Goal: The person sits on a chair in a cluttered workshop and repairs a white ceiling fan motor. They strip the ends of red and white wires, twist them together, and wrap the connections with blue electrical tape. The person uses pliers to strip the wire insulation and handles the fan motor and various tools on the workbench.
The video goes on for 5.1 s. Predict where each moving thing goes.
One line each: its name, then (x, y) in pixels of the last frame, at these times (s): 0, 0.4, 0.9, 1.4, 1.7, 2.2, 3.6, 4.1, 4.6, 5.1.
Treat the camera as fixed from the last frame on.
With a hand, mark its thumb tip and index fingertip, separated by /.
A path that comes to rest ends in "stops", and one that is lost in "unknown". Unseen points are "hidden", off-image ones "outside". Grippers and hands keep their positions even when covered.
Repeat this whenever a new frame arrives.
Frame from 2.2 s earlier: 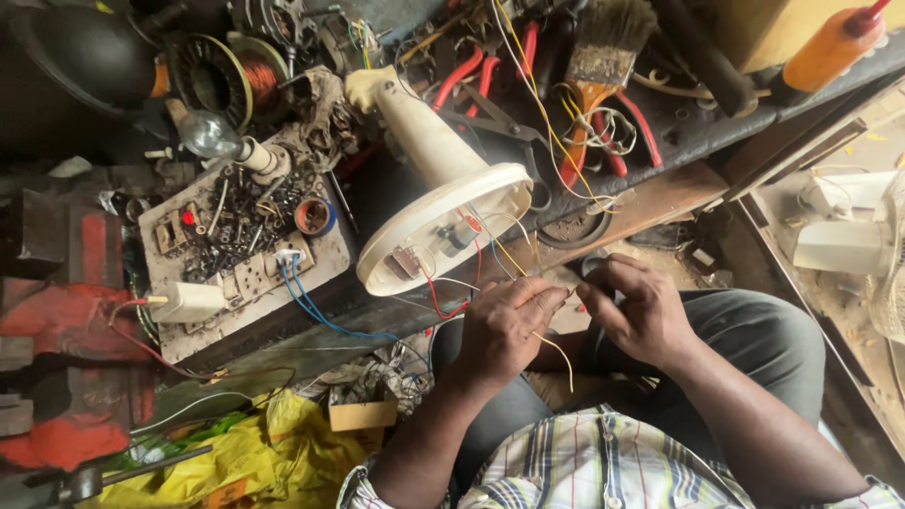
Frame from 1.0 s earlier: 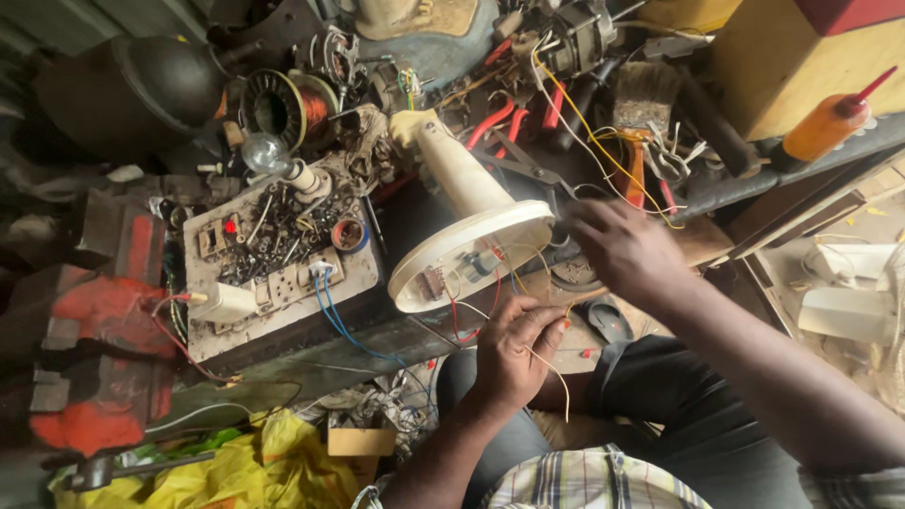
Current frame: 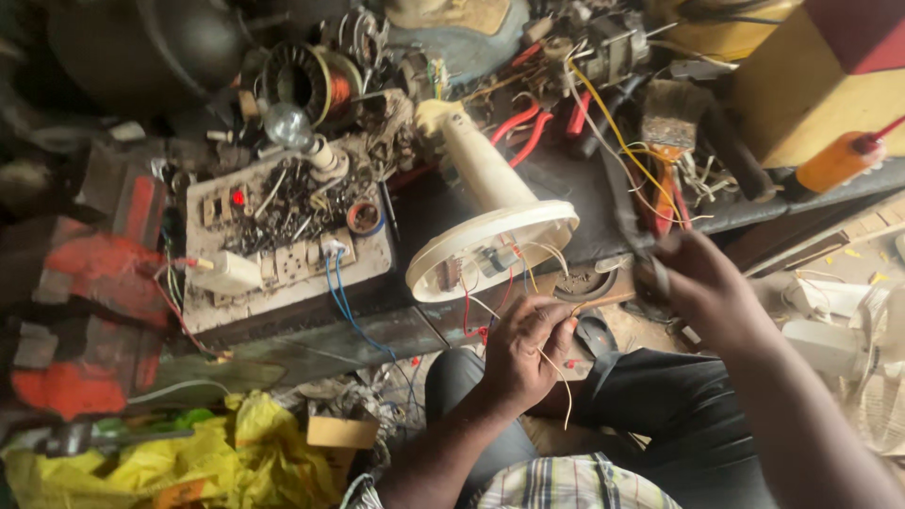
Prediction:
large metal scissors: (635, 240) (678, 356) (612, 333) (610, 336) (611, 334) (613, 331) (557, 205) (591, 199) stops
thin white and yellow wires: (543, 332) (555, 332) (563, 342) (564, 351) (565, 350) (567, 349) (541, 323) (551, 319) (559, 310) (563, 298)
left hand: (572, 322)/(571, 307) (582, 325)/(585, 311) (585, 334)/(586, 322) (583, 340)/(590, 328) (584, 339)/(594, 327) (582, 335)/(586, 328) (533, 311)/(537, 301) (551, 303)/(554, 294) (564, 300)/(564, 287) (571, 295)/(574, 286)
right hand: (652, 275)/(657, 261) (651, 438)/(651, 393) (592, 403)/(627, 353) (600, 370)/(630, 353) (607, 364)/(629, 349) (606, 358)/(627, 350) (582, 238)/(581, 223) (577, 305)/(578, 284) (577, 302)/(576, 287) (586, 299)/(584, 286)

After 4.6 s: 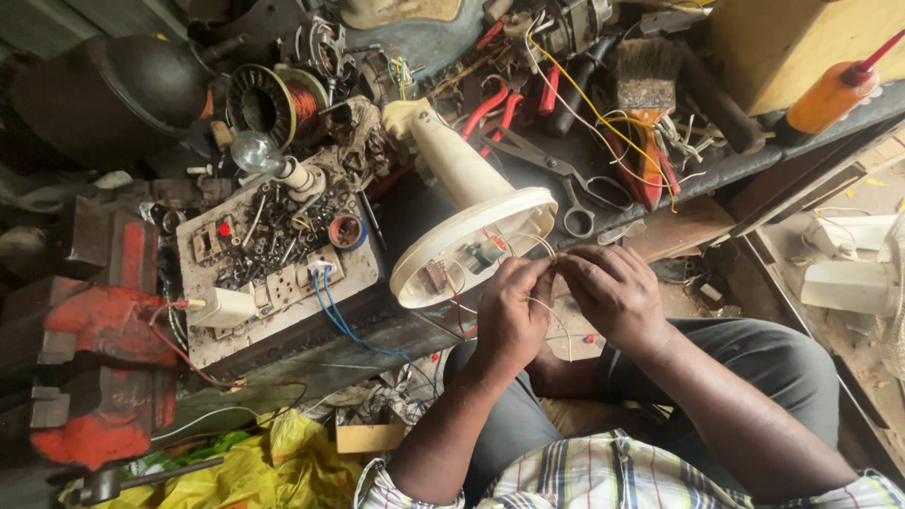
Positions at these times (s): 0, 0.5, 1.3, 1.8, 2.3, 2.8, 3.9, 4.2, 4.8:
left hand: (550, 273)/(551, 259) (558, 267)/(561, 258) (556, 267)/(559, 261) (558, 270)/(559, 263) (557, 277)/(559, 270) (557, 282)/(558, 274) stops
right hand: (565, 274)/(563, 258) (573, 271)/(570, 257) (591, 271)/(582, 272) (579, 289)/(578, 261) (574, 276)/(572, 278) (586, 292)/(598, 280) (576, 298)/(576, 282) (571, 286)/(565, 292) (569, 293)/(568, 282)

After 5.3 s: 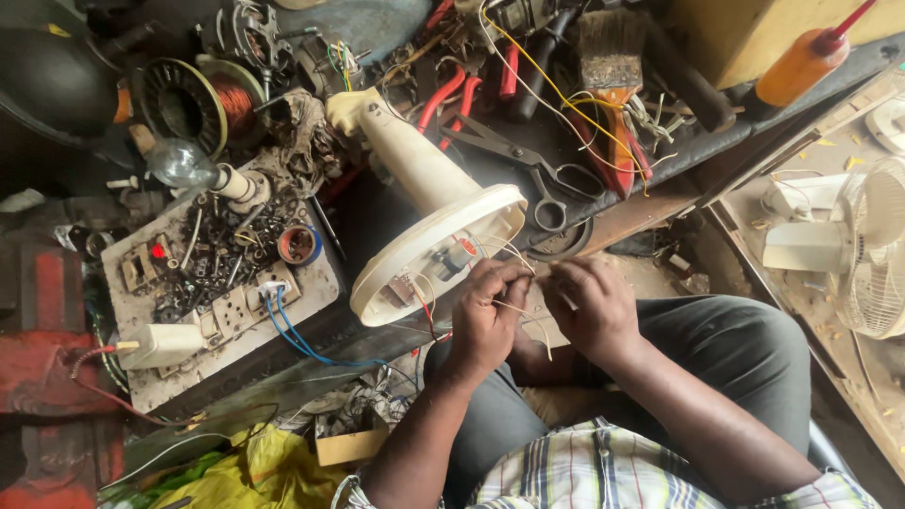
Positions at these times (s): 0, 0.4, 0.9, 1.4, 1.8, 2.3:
thin white and yellow wires: (529, 290) (528, 287) (531, 290) (439, 309) (426, 281) (411, 281)
left hand: (525, 281)/(528, 273) (525, 279)/(528, 271) (528, 280)/(529, 272) (442, 326)/(450, 320) (403, 292)/(407, 288) (400, 283)/(407, 277)
right hand: (546, 283)/(557, 267) (549, 274)/(543, 279) (549, 294)/(551, 282) (476, 310)/(464, 312) (490, 321)/(484, 287) (450, 288)/(435, 298)

